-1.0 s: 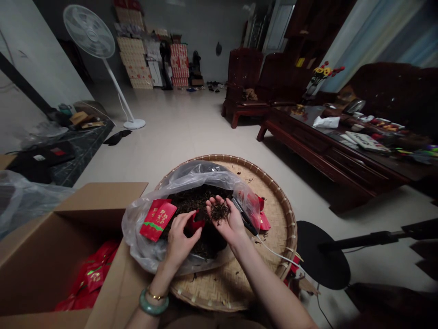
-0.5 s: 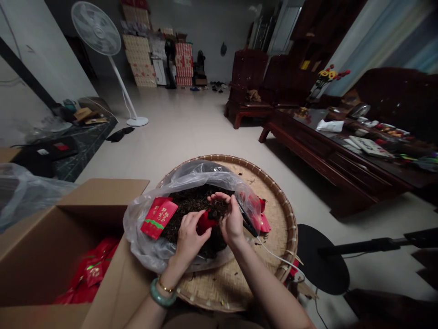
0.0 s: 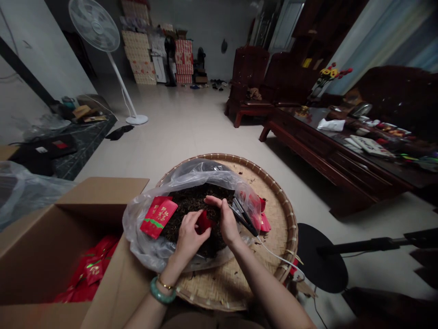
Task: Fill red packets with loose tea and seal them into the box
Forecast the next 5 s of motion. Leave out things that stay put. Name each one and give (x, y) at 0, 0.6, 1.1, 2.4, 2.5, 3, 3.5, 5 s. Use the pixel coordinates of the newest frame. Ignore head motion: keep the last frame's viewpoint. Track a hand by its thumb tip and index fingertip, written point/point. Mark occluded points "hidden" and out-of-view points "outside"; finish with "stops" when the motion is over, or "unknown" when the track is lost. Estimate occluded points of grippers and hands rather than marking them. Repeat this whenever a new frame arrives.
red tea packet: (203, 221) (204, 223) (203, 223) (203, 225) (202, 224) (202, 226) (202, 224) (206, 232)
left hand: (207, 226)/(205, 210) (206, 227)/(209, 210) (205, 226)/(207, 211) (205, 229)/(205, 211) (204, 228)/(204, 210) (204, 231)/(202, 209) (205, 231)/(204, 210) (204, 234)/(211, 224)
right hand: (225, 199)/(208, 198) (221, 201)/(206, 196) (215, 219)/(209, 202) (213, 220)/(201, 216) (213, 220)/(200, 214) (204, 233)/(202, 228) (208, 226)/(201, 226) (213, 234)/(213, 233)

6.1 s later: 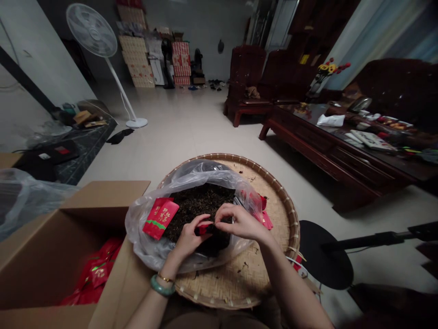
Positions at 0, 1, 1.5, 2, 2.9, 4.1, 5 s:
black handheld heat sealer: (245, 216) (245, 216) (245, 216) (245, 216) (241, 212) (227, 216) (227, 216)
left hand: (210, 234)/(210, 217) (207, 233)/(209, 219) (204, 216)/(207, 224) (212, 221)/(212, 218) (218, 225)/(215, 221) (222, 234)/(218, 229) (221, 234)/(217, 228)
right hand: (216, 224)/(215, 227) (205, 232)/(204, 229) (210, 213)/(211, 209) (210, 215)/(210, 215) (233, 210)/(235, 198) (218, 219)/(215, 212) (220, 221)/(218, 212)

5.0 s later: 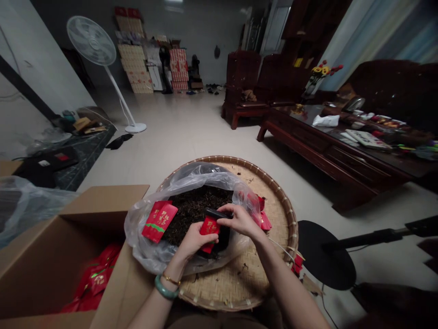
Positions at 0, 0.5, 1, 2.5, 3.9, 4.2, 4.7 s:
red tea packet: (160, 222) (160, 222) (160, 222) (164, 214) (210, 230) (210, 228) (211, 223)
black handheld heat sealer: (225, 217) (239, 211) (242, 221) stops
left hand: (219, 235)/(216, 230) (218, 234)/(215, 228) (216, 228)/(214, 219) (169, 217)/(165, 211) (205, 230)/(210, 225) (203, 231)/(206, 223) (198, 223)/(203, 218)
right hand: (218, 222)/(216, 213) (229, 214)/(229, 205) (215, 218)/(216, 222) (213, 216)/(209, 216) (217, 223)/(214, 223) (220, 223)/(216, 224) (213, 228)/(206, 226)

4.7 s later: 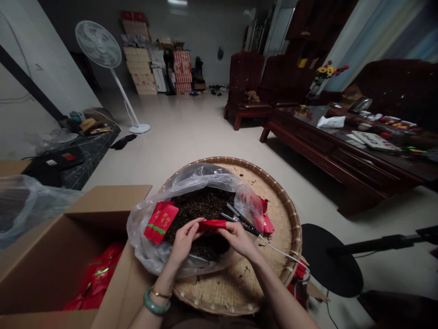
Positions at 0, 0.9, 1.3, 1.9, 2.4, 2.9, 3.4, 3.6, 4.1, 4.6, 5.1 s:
red tea packet: (213, 225) (206, 231) (191, 224) (182, 221) (189, 221) (194, 221) (203, 222) stops
handful of loose tea: hidden hidden hidden (206, 210) (214, 213) (218, 212) (222, 206) (218, 208) (213, 211) (213, 214) (211, 217)
left hand: (200, 225)/(205, 219) (204, 235)/(206, 220) (193, 229)/(189, 215) (188, 225)/(181, 213) (193, 225)/(187, 213) (197, 226)/(192, 214) (204, 226)/(201, 214) stops
right hand: (214, 230)/(207, 227) (212, 224)/(204, 235) (199, 224)/(194, 204) (201, 214)/(200, 205) (219, 202)/(214, 203) (218, 204)/(216, 201) (232, 195)/(225, 193) (226, 205)/(222, 193) (215, 222)/(208, 201) (216, 218)/(209, 208) (219, 218)/(208, 213)

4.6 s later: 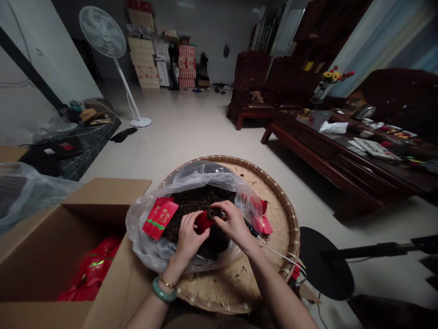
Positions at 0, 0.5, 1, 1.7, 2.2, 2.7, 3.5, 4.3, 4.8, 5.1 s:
red tea packet: (204, 221) (204, 222) (204, 222) (203, 221) (203, 223) (204, 223) (199, 226) (191, 221) (196, 223) (199, 221)
left hand: (205, 226)/(204, 213) (206, 227)/(205, 213) (205, 226)/(204, 212) (205, 226)/(203, 211) (205, 227)/(203, 211) (206, 229)/(204, 207) (203, 230)/(203, 214) (196, 222)/(192, 206) (199, 224)/(197, 206) (202, 225)/(200, 206)
right hand: (217, 217)/(210, 207) (219, 217)/(208, 212) (217, 215)/(205, 216) (214, 213)/(205, 211) (212, 216)/(200, 208) (212, 217)/(205, 216) (210, 231)/(203, 230) (212, 222)/(208, 215) (212, 215)/(213, 209) (210, 219)/(205, 209)

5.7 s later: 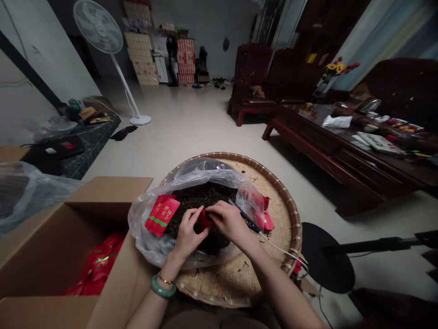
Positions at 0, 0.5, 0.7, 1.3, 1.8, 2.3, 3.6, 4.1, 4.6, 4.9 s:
red tea packet: (203, 219) (200, 219) (200, 220) (201, 218) (210, 229) (204, 231) (209, 234) (205, 229) (208, 230) (209, 234)
black handheld heat sealer: (247, 220) (247, 220) (247, 220) (247, 220) (247, 220) (247, 220) (247, 220) (239, 215) (240, 217) (232, 221)
left hand: (205, 225)/(204, 206) (202, 223)/(200, 205) (202, 224)/(201, 206) (205, 225)/(201, 206) (209, 224)/(212, 219) (208, 219)/(207, 218) (216, 249)/(214, 235) (217, 228)/(214, 222) (219, 231)/(216, 223) (222, 237)/(218, 229)
right hand: (212, 214)/(204, 212) (209, 220)/(205, 215) (217, 214)/(213, 215) (207, 219)/(206, 218) (208, 213)/(211, 216) (209, 218)/(211, 219) (204, 216)/(211, 222) (228, 214)/(229, 199) (227, 226)/(225, 206) (217, 228)/(212, 215)

